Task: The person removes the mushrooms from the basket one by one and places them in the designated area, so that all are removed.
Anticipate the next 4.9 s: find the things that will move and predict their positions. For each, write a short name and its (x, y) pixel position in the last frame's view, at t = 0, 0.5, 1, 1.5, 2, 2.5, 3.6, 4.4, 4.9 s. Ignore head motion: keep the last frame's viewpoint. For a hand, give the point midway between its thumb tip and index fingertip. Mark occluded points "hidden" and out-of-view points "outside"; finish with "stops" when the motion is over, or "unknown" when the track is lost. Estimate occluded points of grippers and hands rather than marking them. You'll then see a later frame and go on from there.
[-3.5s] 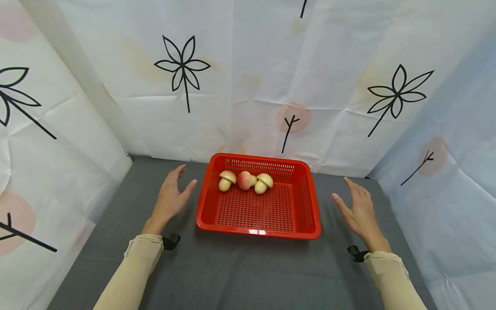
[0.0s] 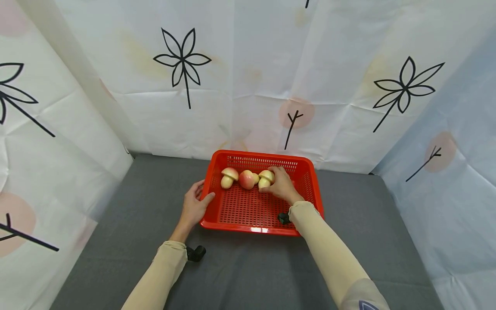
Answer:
toy mushroom with yellowish cap: (266, 179) (264, 179) (266, 176) (273, 172) (285, 169) (304, 169) (338, 185) (338, 195) (336, 193)
right hand: (262, 180) (260, 181) (263, 178) (269, 173) (282, 170) (301, 170) (337, 186) (338, 195) (335, 193)

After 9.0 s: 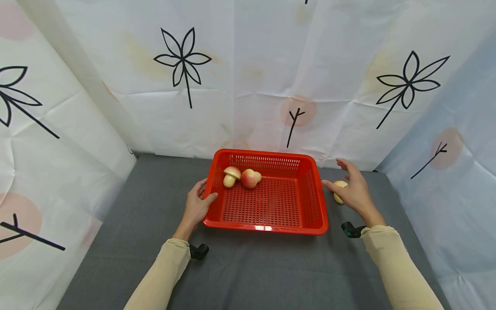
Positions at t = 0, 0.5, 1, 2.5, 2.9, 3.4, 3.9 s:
right hand: (331, 171) (317, 163) (296, 159) (260, 175) (256, 176) (250, 174) (247, 179)

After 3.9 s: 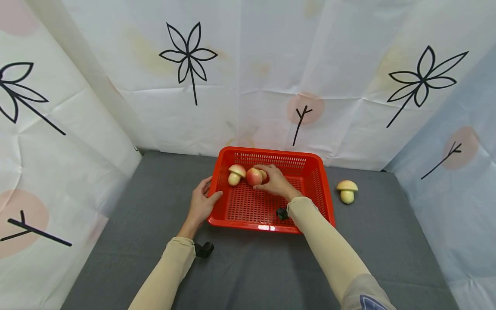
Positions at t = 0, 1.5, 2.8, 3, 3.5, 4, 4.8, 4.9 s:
toy mushroom with pink cap: (256, 177) (257, 179) (256, 180) (256, 181) (259, 178) (264, 175) (291, 172) (295, 173)
right hand: (252, 177) (251, 178) (253, 182) (253, 182) (257, 179) (263, 176) (289, 174) (294, 174)

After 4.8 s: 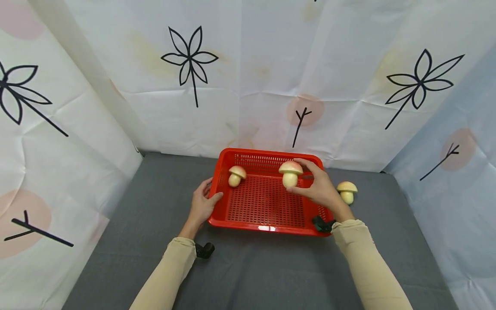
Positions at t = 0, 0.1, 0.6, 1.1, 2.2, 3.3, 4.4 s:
toy mushroom with pink cap: (291, 173) (295, 174) (312, 176) (333, 180) (368, 191) (370, 199) (368, 194)
right hand: (289, 175) (294, 175) (312, 178) (333, 183) (370, 192) (373, 200) (373, 198)

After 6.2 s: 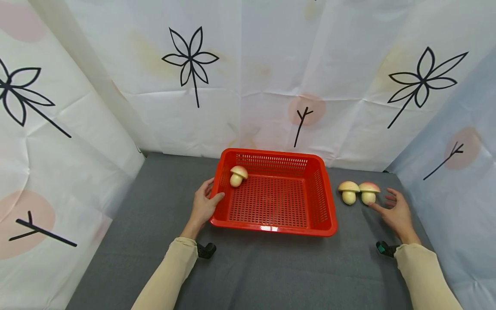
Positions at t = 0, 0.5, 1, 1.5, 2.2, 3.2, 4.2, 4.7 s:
right hand: (382, 196) (378, 189) (368, 185) (347, 180) (320, 172) (272, 167) (240, 174) (238, 175)

